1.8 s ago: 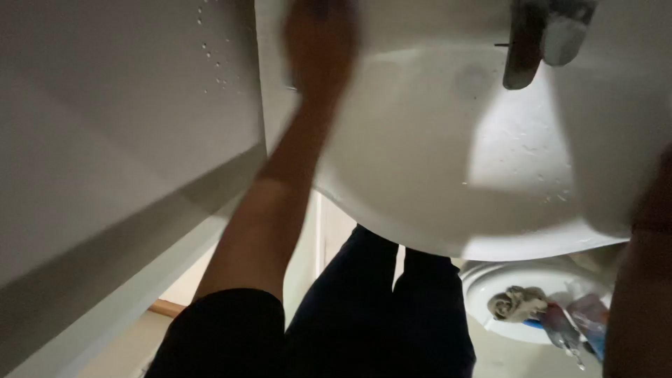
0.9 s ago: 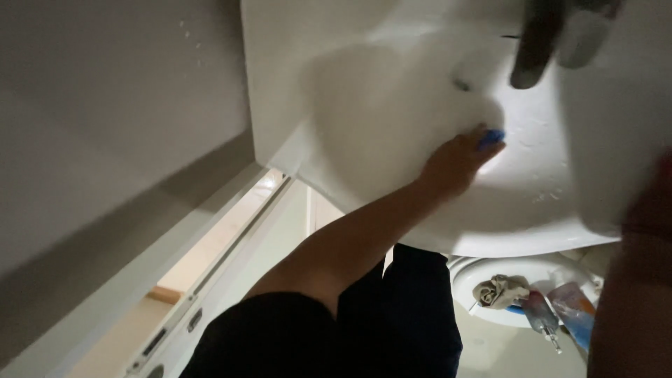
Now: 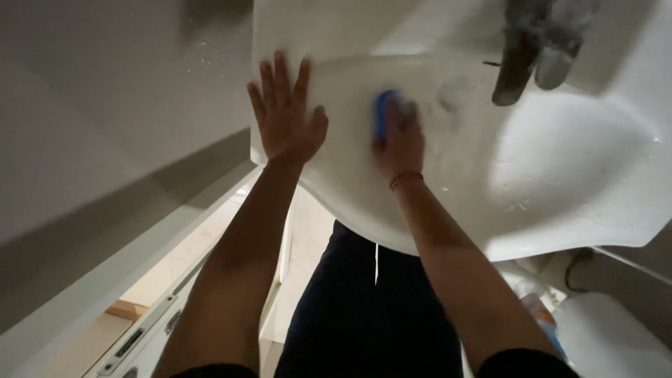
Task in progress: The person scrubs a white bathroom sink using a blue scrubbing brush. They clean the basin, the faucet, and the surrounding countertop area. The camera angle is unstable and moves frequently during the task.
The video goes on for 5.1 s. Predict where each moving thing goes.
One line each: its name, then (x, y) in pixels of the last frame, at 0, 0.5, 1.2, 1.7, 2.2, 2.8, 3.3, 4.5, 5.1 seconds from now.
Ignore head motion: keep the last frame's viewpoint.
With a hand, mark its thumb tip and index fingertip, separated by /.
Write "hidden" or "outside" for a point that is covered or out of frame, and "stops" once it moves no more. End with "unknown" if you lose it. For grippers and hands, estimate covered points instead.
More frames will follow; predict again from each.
blue scrubbing brush: (386, 116) (601, 193) (617, 205) (658, 158) outside outside (612, 214) outside outside
left hand: (317, 109)/(303, 60) (310, 101)/(303, 57) (307, 104)/(301, 54) (300, 105)/(300, 56) (310, 106)/(305, 61) stops
right hand: (383, 138)/(393, 101) (582, 205)/(617, 168) (598, 192)/(638, 170) (646, 140)/outside outside (660, 123)/outside (594, 212)/(638, 192) outside outside

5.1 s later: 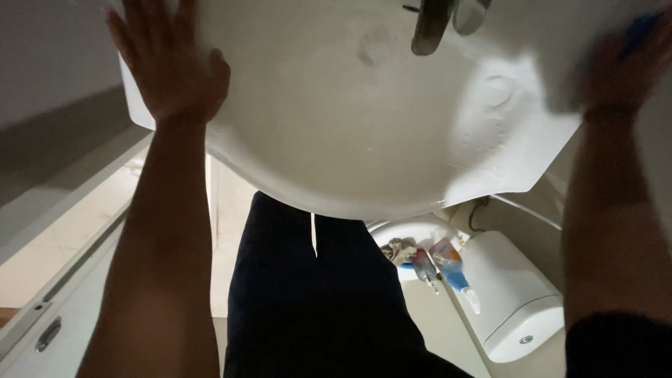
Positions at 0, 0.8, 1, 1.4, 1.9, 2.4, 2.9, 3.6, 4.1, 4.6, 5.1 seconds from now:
blue scrubbing brush: (638, 35) (643, 31) (576, 107) (618, 47) (515, 167) (580, 92) (630, 31) (616, 49) (504, 170) (518, 142) (595, 88)
left hand: (204, 49)/outside (200, 47)/outside (200, 49)/outside (204, 55)/outside (199, 45)/outside (195, 52)/outside (188, 55)/outside (194, 58)/outside (195, 61)/outside (202, 59)/outside (194, 59)/outside
right hand: (625, 23)/(656, 3) (633, 19)/(642, 11) (564, 99)/(610, 83) (607, 46)/(650, 24) (498, 159)/(543, 145) (574, 91)/(614, 68) (627, 17)/(631, 26) (603, 50)/(645, 23) (488, 168)/(523, 150) (506, 139)/(543, 118) (574, 94)/(611, 67)

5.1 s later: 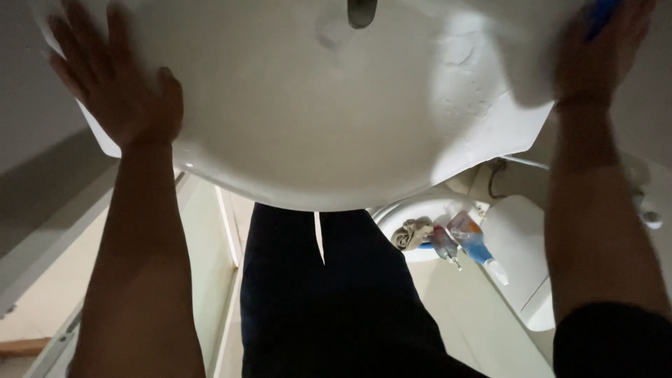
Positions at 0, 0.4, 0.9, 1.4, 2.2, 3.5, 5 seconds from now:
blue scrubbing brush: (601, 16) (558, 62) (541, 122) hidden hidden outside outside
left hand: (145, 71)/(109, 3) (158, 68)/outside (146, 76)/(113, 2) (146, 76)/outside (148, 68)/outside (139, 69)/outside (147, 57)/outside
right hand: (578, 28)/outside (555, 44)/(583, 10) (526, 118)/(567, 91) outside outside outside outside

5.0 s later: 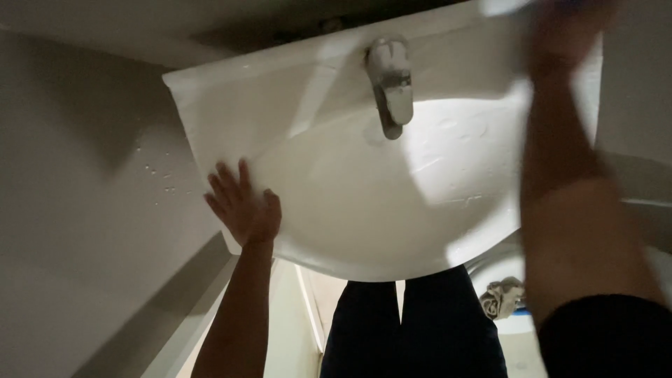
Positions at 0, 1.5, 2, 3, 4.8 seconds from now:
blue scrubbing brush: (567, 6) (490, 13) outside (428, 28) (526, 21)
right hand: (553, 36)/outside (484, 15)/outside outside (422, 42)/(435, 12) (520, 27)/(531, 6)

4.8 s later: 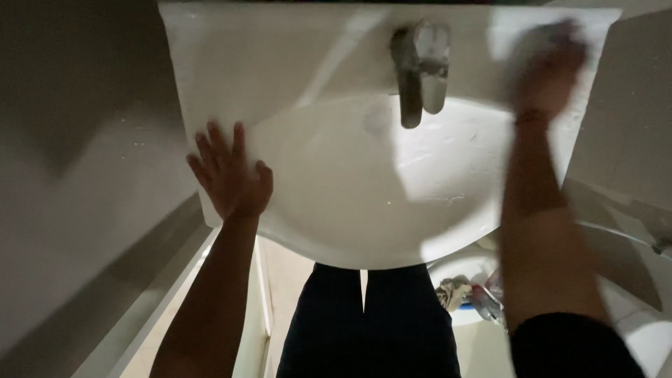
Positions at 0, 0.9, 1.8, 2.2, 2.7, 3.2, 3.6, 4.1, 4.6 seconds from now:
blue scrubbing brush: (559, 37) (472, 17) (584, 21) (465, 34) (545, 18) (615, 31) (473, 26) (502, 19) (619, 22)
right hand: (550, 42)/(569, 23) (463, 41)/(461, 4) (579, 37)/(591, 7) (440, 38)/(464, 3) (530, 27)/(537, 8) (601, 31)/(621, 10) (438, 54)/(471, 16) (487, 27)/outside (603, 37)/(620, 8)

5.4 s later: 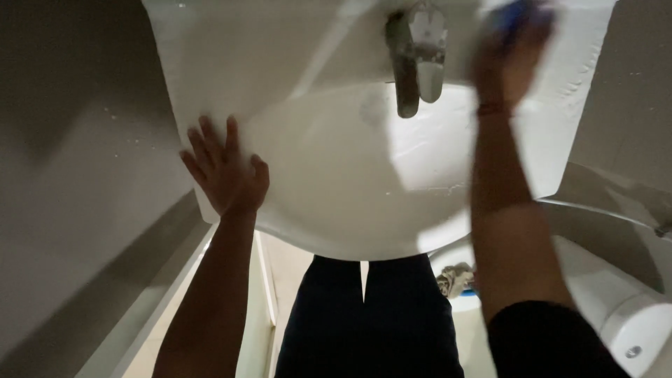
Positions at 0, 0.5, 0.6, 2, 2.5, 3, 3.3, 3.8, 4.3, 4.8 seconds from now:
blue scrubbing brush: (511, 20) (609, 35) (533, 11) (507, 19) hidden hidden hidden (561, 75) (459, 39) (497, 32)
left hand: (251, 162)/(228, 116) (252, 161)/(227, 116) (248, 160)/(224, 118) (241, 159)/(219, 117) (233, 159)/(210, 122) (237, 165)/(212, 127) (234, 168)/(207, 129) (226, 165)/(202, 127) (231, 164)/(212, 121) (233, 162)/(214, 120)
right hand: (503, 27)/(540, 6) (587, 33)/(627, 20) (521, 22)/(556, 5) (507, 29)/(524, 0) (546, 40)/(555, 18) (444, 40)/(448, 44) unknown

